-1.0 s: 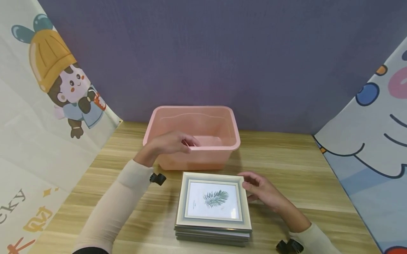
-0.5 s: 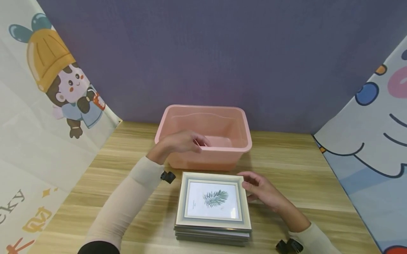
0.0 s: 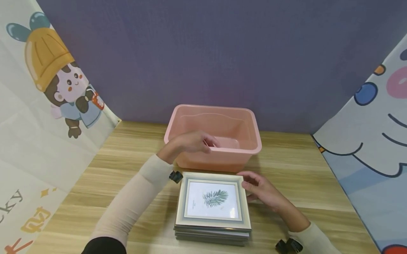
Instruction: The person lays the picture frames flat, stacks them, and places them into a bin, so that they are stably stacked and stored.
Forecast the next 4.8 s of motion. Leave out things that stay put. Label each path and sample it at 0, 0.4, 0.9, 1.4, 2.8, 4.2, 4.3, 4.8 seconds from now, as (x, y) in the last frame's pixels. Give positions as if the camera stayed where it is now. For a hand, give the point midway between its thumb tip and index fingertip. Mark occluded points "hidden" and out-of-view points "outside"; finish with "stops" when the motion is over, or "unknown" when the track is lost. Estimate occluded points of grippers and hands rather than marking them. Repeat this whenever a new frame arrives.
stack of picture frames: (213, 206) (213, 206) (213, 206) (213, 206) (213, 206) (213, 202) (213, 201) (217, 191)
left hand: (216, 150) (214, 145) (200, 157) (187, 176) (181, 179) (182, 178) (182, 176) (182, 165)
right hand: (242, 181) (241, 181) (241, 181) (241, 181) (244, 184) (247, 186) (248, 184) (254, 172)

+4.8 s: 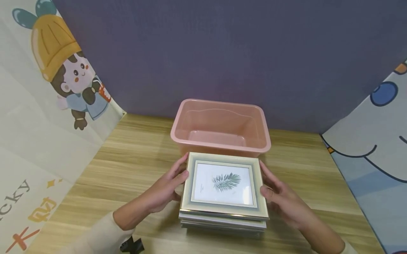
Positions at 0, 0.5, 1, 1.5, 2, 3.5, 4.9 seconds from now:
stack of picture frames: (224, 190) (229, 181) (233, 168) (233, 158) (234, 136) (226, 106) (222, 121)
left hand: (189, 162) (189, 149) (187, 136) (187, 124) (187, 102) (195, 79) (198, 102)
right hand: (262, 172) (272, 160) (282, 147) (287, 137) (283, 115) (263, 89) (249, 107)

